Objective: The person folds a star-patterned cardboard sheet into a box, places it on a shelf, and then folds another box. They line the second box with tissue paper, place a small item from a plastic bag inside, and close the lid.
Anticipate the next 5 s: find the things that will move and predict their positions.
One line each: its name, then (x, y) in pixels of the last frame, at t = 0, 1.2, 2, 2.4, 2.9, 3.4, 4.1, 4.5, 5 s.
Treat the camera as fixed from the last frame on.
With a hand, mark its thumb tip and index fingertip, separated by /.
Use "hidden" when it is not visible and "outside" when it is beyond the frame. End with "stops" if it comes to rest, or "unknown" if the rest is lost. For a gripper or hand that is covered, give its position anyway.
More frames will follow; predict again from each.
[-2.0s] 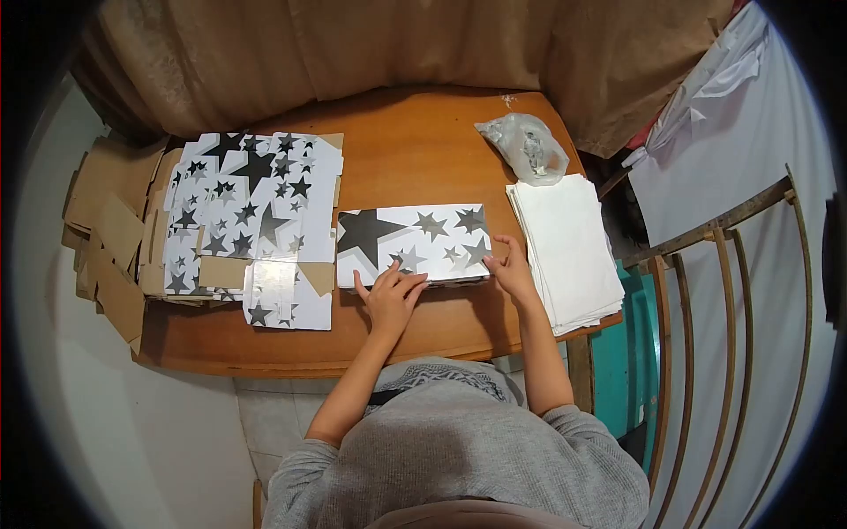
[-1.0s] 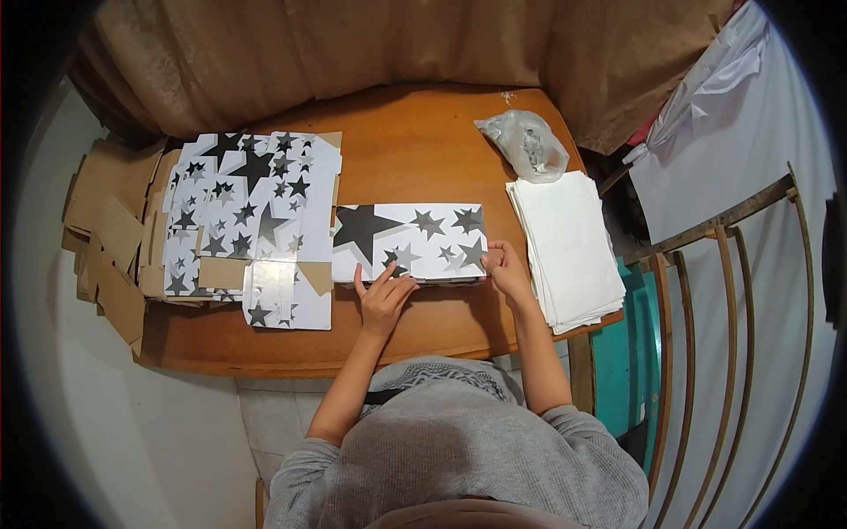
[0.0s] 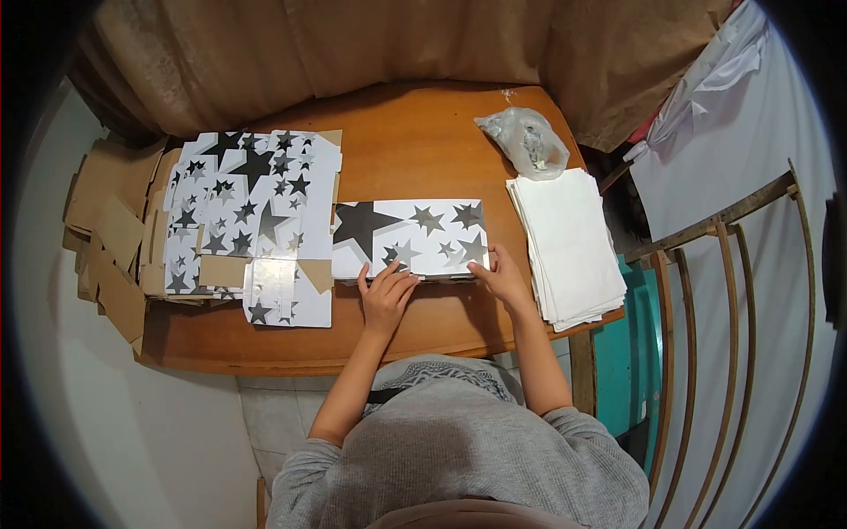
star-patterned cardboard box: (409, 239) (410, 237) (409, 235) (409, 233) (409, 232) (408, 232) (406, 231) (409, 242) (412, 263)
left hand: (414, 284)/(412, 280) (413, 281)/(411, 276) (414, 274)/(410, 267) (405, 271)/(401, 249) (397, 271)/(395, 261) (394, 270)/(391, 265) (394, 272)/(393, 269) (379, 266)/(367, 255) (385, 285)/(381, 271)
right hand: (469, 266)/(479, 252) (470, 257)/(479, 246) (470, 268)/(489, 246) (461, 271)/(471, 240) (428, 275)/(417, 266) (416, 274)/(416, 267) (437, 212)/(443, 184) (456, 237)/(478, 225) (448, 288)/(453, 254)

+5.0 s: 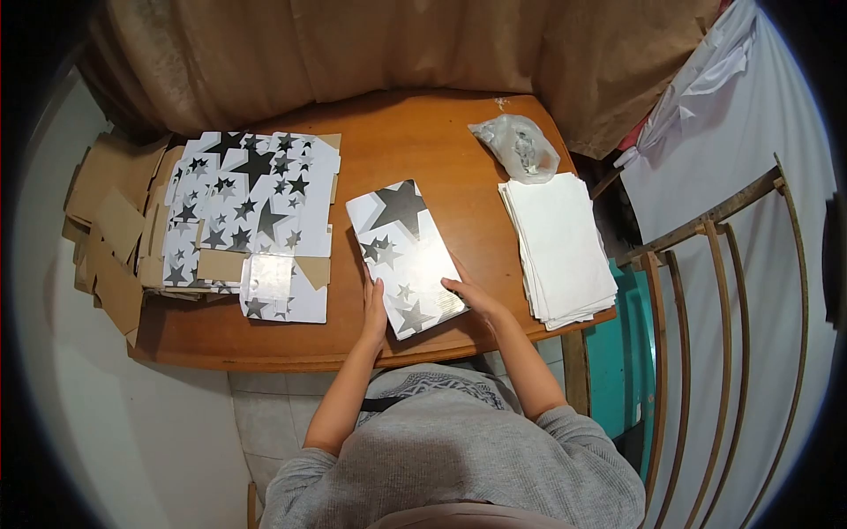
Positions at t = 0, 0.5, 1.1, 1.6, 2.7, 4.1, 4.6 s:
star-patterned cardboard box: (406, 259) (416, 276) (418, 444) outside hidden hidden hidden
left hand: (380, 279)/(376, 268) (403, 313)/(365, 284) (425, 467)/(394, 474) outside unknown
right hand: (441, 283)/(446, 252) (461, 303)/(460, 259) (478, 424)/(448, 380) outside unknown

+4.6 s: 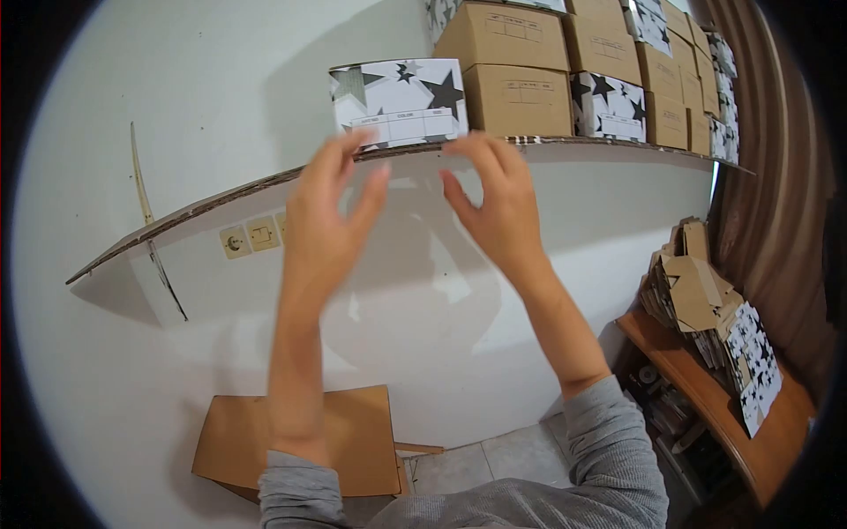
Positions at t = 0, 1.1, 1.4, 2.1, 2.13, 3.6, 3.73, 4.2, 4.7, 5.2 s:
star-patterned cardboard box blank: (753, 364) (753, 364) (753, 364) (753, 364) (757, 375) (761, 386) (761, 391) (777, 405) (777, 422) hidden
left hand: (382, 172)/(365, 133) (690, 522)/(688, 519) (719, 508)/(720, 503) (764, 398)/(764, 385) (761, 398)/(762, 383) (770, 378)/(771, 375) (772, 380)/(771, 378) (790, 399)/(792, 383) (794, 411)/(804, 393) unknown
right hand: (449, 175)/(457, 150) (704, 526)/(706, 524) (730, 513)/(732, 512) (781, 406)/(782, 406) (781, 405)/(782, 405) (779, 409)/(783, 410) (777, 412)/(778, 412) (793, 420)/(796, 417) unknown

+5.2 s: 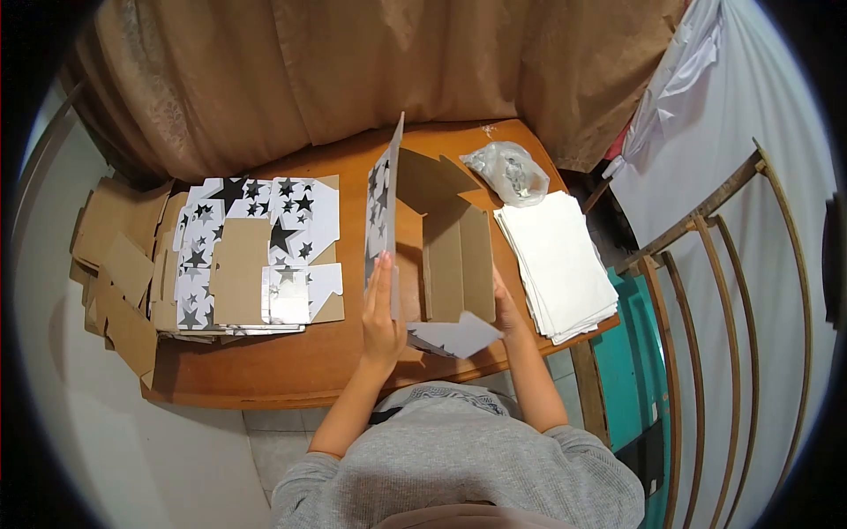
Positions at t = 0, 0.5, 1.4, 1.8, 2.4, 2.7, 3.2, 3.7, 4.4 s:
star-patterned cardboard box blank: (434, 251) (441, 235) (409, 265) (404, 280) (417, 266) (415, 266) (418, 264) (416, 268) (415, 273)
left hand: (389, 293)/(386, 257) (420, 282)/(417, 250) (373, 316)/(361, 289) (373, 311)/(357, 285) (404, 331)/(406, 291) (408, 339)/(408, 298) (415, 310)/(415, 297) (403, 278)/(404, 274) (404, 284)/(406, 278)
right hand: (495, 287)/(478, 253) (506, 274)/(496, 267) (468, 262)/(474, 235) (452, 298)/(434, 289) (441, 264)/(427, 240) (417, 215)/(408, 181) (413, 225)/(402, 205) (441, 335)/(425, 313) (443, 297)/(432, 291)

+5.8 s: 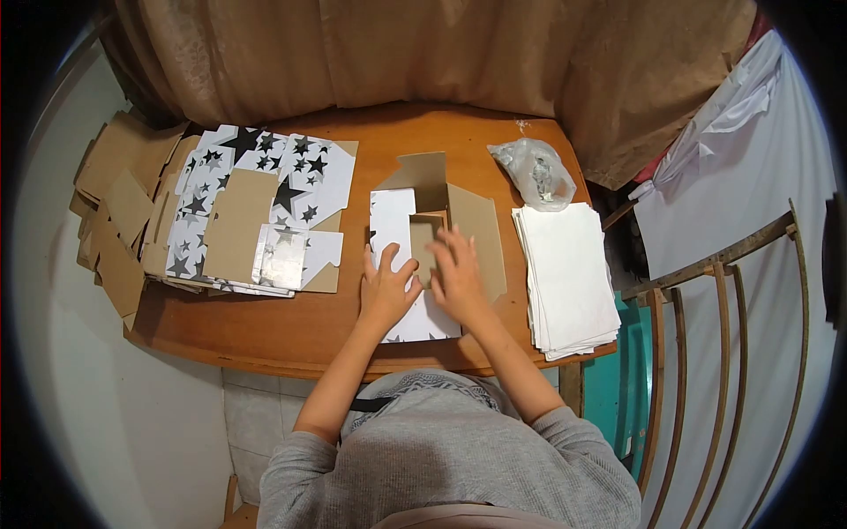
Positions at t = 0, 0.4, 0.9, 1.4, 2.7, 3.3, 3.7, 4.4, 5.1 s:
star-patterned cardboard box blank: (423, 261) (420, 260) (413, 264) (410, 263) (423, 268) (432, 272) (437, 270) (435, 273) (432, 277)
left hand: (414, 282)/(413, 265) (412, 282)/(400, 241) (405, 270)/(384, 239) (396, 267)/(380, 241) (419, 273)/(384, 236) (429, 278)/(424, 253) (422, 264)/(425, 252) (415, 271)/(423, 256) (430, 282)/(429, 273)
right hand: (438, 270)/(432, 244) (425, 182)/(418, 143) (431, 218)/(404, 216) (440, 225)/(405, 226) (479, 278)/(493, 231) (441, 293)/(440, 258) (440, 291)/(433, 257) (439, 291)/(437, 256) (446, 290)/(437, 265)

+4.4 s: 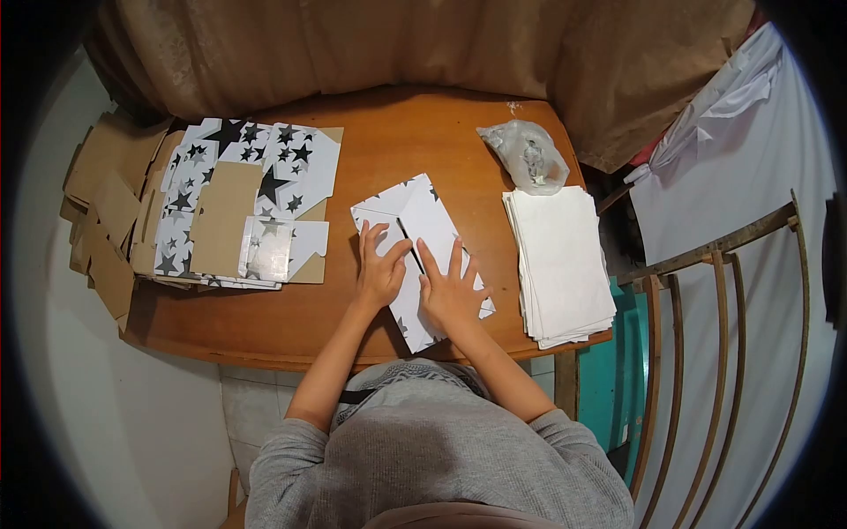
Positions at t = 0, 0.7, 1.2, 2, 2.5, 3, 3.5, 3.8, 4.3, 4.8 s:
star-patterned cardboard box blank: (421, 262) (418, 265) (415, 271) (407, 275) stops
left hand: (400, 260)/(408, 245) (416, 271)/(415, 262) (434, 302)/(429, 297) (431, 323)/(432, 313) (411, 289)/(409, 282) (393, 262)/(395, 258) (389, 269)/(392, 257) (389, 267)/(396, 252) (393, 266)/(397, 250) (390, 256)/(386, 234)
right hand: (425, 281)/(422, 244) (433, 279)/(423, 253) (439, 272)/(436, 244) (430, 283)/(437, 240) (423, 279)/(431, 242) (425, 283)/(422, 252) (397, 239)/(386, 222) (396, 239)/(392, 227) (393, 238)/(391, 225) (411, 239)/(411, 207)

